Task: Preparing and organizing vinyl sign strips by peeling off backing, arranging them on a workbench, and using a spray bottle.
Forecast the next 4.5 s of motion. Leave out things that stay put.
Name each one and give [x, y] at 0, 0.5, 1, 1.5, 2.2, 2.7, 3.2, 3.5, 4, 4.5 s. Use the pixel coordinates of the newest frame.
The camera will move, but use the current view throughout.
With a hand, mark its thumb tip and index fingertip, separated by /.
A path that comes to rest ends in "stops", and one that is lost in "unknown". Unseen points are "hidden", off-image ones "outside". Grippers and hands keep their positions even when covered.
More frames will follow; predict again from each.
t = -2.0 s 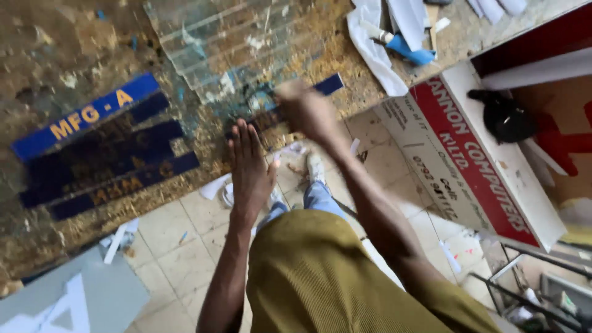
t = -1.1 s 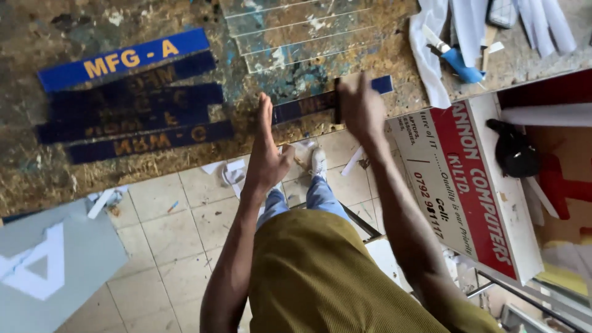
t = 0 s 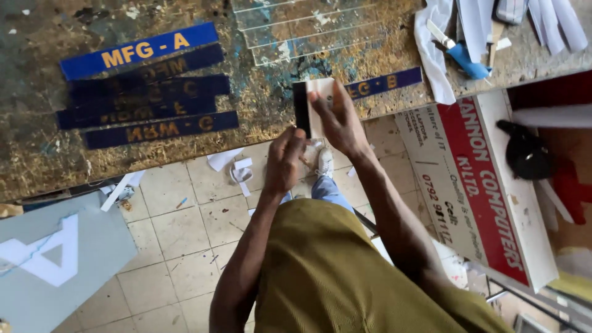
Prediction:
white squeegee with black felt edge: [314, 108] [379, 112] [351, 89] [315, 107] [257, 154] [391, 92] [309, 86] [363, 82] [351, 92] [457, 74]
left hand: [300, 129]/[304, 150] [286, 110]/[286, 86] [301, 107]/[285, 85] [268, 139]/[267, 114] [200, 232]/[219, 211] [311, 136]/[311, 110] [296, 129]/[302, 106] [300, 126]/[306, 103] [368, 135]/[345, 97] [350, 139]/[335, 100]
right hand: [313, 98]/[314, 93] [376, 105]/[390, 93] [334, 88]/[354, 80] [312, 99]/[320, 102] [249, 150]/[260, 147] [385, 83]/[408, 68] [299, 92]/[312, 78] [355, 72]/[363, 68] [346, 94]/[361, 84] [455, 62]/[463, 68]

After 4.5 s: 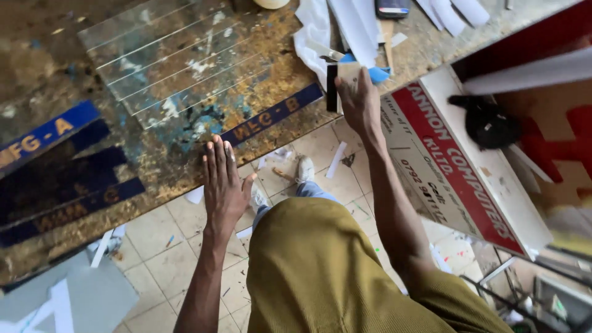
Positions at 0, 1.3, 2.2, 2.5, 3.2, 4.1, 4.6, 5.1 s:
white squeegee with black felt edge: [343, 87] [321, 113] [348, 118] [258, 119] [331, 89] [277, 106] [243, 123] [212, 143]
left hand: [257, 174]/[227, 143] [268, 164]/[241, 131] [294, 156]/[266, 123] [277, 163]/[236, 130] [242, 167]/[207, 142] [231, 173]/[198, 145] [221, 182]/[193, 148] [192, 184]/[201, 172]
right hand: [334, 78]/[349, 79] [316, 119]/[327, 102] [340, 120]/[350, 113] [257, 138]/[264, 121] [326, 83]/[344, 83] [262, 105]/[283, 96] [232, 120]/[251, 110] [205, 132]/[213, 132]

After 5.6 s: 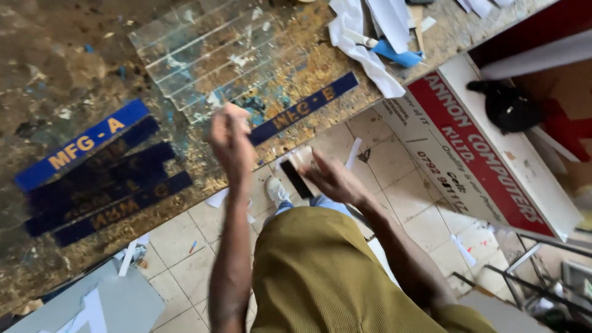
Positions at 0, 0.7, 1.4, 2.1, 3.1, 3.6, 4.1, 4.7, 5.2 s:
white squeegee with black felt edge: [300, 171] [320, 103] [396, 81] [380, 87] [356, 22] stops
white spray bottle with blue nozzle: outside outside outside outside outside outside outside outside [389, 19]
left hand: [232, 110]/[247, 118] [284, 137]/[267, 117] [345, 125]/[324, 144] [351, 101]/[333, 62] [380, 58]/[376, 44] [428, 12]/[409, 21] [360, 27]/[360, 9] outside [408, 39]/outside
right hand: [305, 177]/[311, 158] [322, 107]/[327, 98] [399, 67]/[392, 74] [384, 73]/[378, 75] [365, 25]/[366, 2] [414, 15]/[359, 22] [352, 6]/[353, 8] outside outside

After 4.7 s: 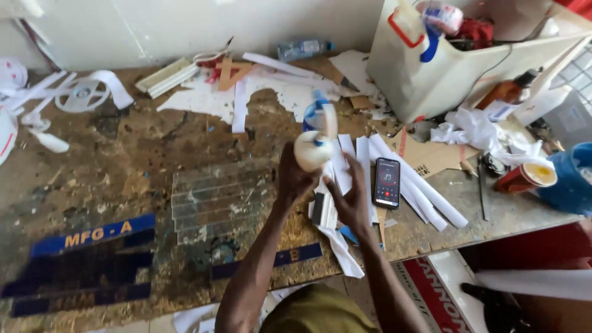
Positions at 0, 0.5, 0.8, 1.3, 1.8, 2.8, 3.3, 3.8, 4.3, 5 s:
white spray bottle with blue nozzle: [313, 150] [330, 221] [341, 250] [325, 261] [268, 275] [316, 292] [295, 248] [301, 170] [298, 159] [298, 159]
blue lettered vinyl strip with white backing: [339, 166] [339, 166] [339, 166] [339, 166] [339, 166] [339, 166] [339, 166] [339, 166] [339, 166] [356, 171]
left hand: [318, 167]/[302, 145] [335, 241]/[312, 194] [332, 261]/[321, 220] [322, 269]/[317, 234] [264, 275]/[256, 249] [313, 299]/[322, 261] [293, 262]/[294, 223] [319, 188]/[293, 154] [320, 175]/[272, 154] [376, 218]/[364, 194]
right hand: [326, 178]/[344, 154] [278, 193]/[286, 176] [275, 214]/[290, 226] [266, 216]/[266, 208] [195, 238]/[193, 217] [295, 233]/[301, 220] [264, 191]/[280, 174] [297, 152]/[303, 125] [357, 181]/[356, 164] [376, 215]/[373, 200]

